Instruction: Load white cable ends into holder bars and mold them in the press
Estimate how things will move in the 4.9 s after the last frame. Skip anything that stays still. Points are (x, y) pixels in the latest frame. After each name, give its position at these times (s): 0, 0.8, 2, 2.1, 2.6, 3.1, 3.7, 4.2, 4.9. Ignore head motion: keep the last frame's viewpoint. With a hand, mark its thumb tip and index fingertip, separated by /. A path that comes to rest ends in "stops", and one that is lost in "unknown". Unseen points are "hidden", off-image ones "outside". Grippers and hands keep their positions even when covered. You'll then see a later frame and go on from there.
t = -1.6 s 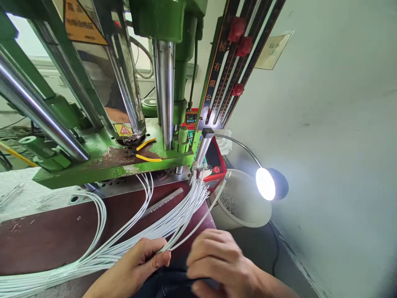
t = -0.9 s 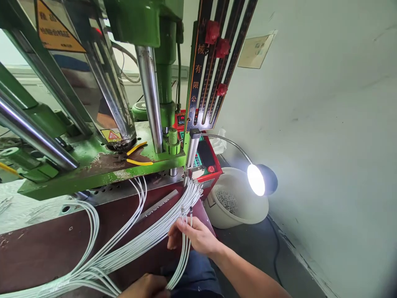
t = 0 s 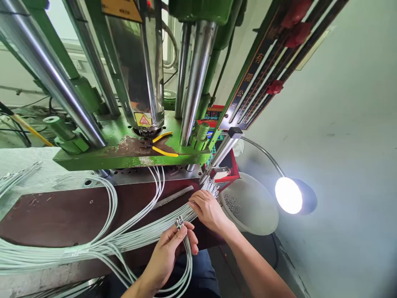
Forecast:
bunch of four white cables: (188, 257) (178, 264) (180, 266) (181, 266) (186, 262) (183, 266) (186, 260) stops
metal holder bar: (174, 197) (185, 200) (177, 210) (177, 210) (182, 208) (179, 210) (182, 209) (179, 213) (181, 210)
left hand: (188, 228)/(193, 229) (189, 231)/(186, 237) (197, 231)/(191, 256) (198, 232)/(192, 256) (192, 231)/(190, 241) (192, 227)/(187, 244) (182, 222)/(184, 231) (188, 226)/(184, 246) (184, 222)/(185, 227)
right hand: (189, 202)/(188, 205) (189, 207)/(188, 200) (182, 217)/(175, 207) (182, 216)/(175, 208) (188, 213)/(179, 205) (185, 216)/(176, 208) (188, 214)/(180, 205) (187, 217)/(178, 210) (189, 216)/(179, 207)

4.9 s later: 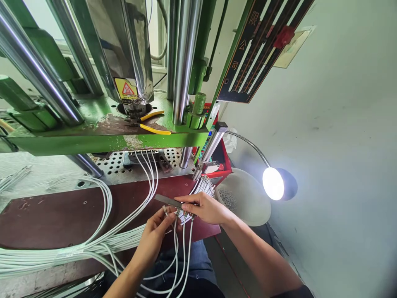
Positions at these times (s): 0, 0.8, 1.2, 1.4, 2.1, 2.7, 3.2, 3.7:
bunch of four white cables: (181, 251) (182, 248) (181, 245) (179, 245) (181, 230) (180, 226) stops
bunch of four white cables: (151, 190) (151, 190) (151, 190) (151, 190) (151, 190) (147, 190) (149, 186) (163, 210)
metal holder bar: (174, 204) (177, 200) (175, 202) (173, 203) (169, 195) (163, 198) stops
left hand: (177, 215)/(178, 219) (173, 213)/(172, 224) (177, 211)/(172, 224) (174, 209)/(171, 221) (137, 171)/(136, 172) (148, 162)/(152, 161) (148, 161)/(152, 158) (162, 198)/(168, 196)
right hand: (182, 209)/(173, 202) (185, 205)/(176, 200) (183, 207)/(174, 202) (182, 207)/(173, 201) (175, 198)/(171, 196) (161, 165)/(159, 162) unknown

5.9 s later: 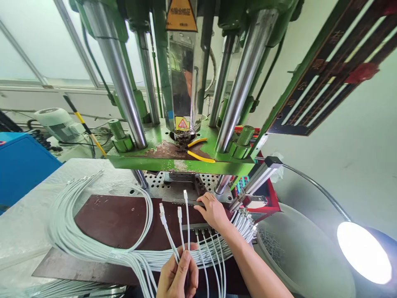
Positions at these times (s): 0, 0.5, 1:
bunch of four white cables: (213, 263) (213, 263) (215, 276)
right hand: (197, 207)/(198, 205) (198, 206)/(198, 205) (205, 217)/(205, 216)

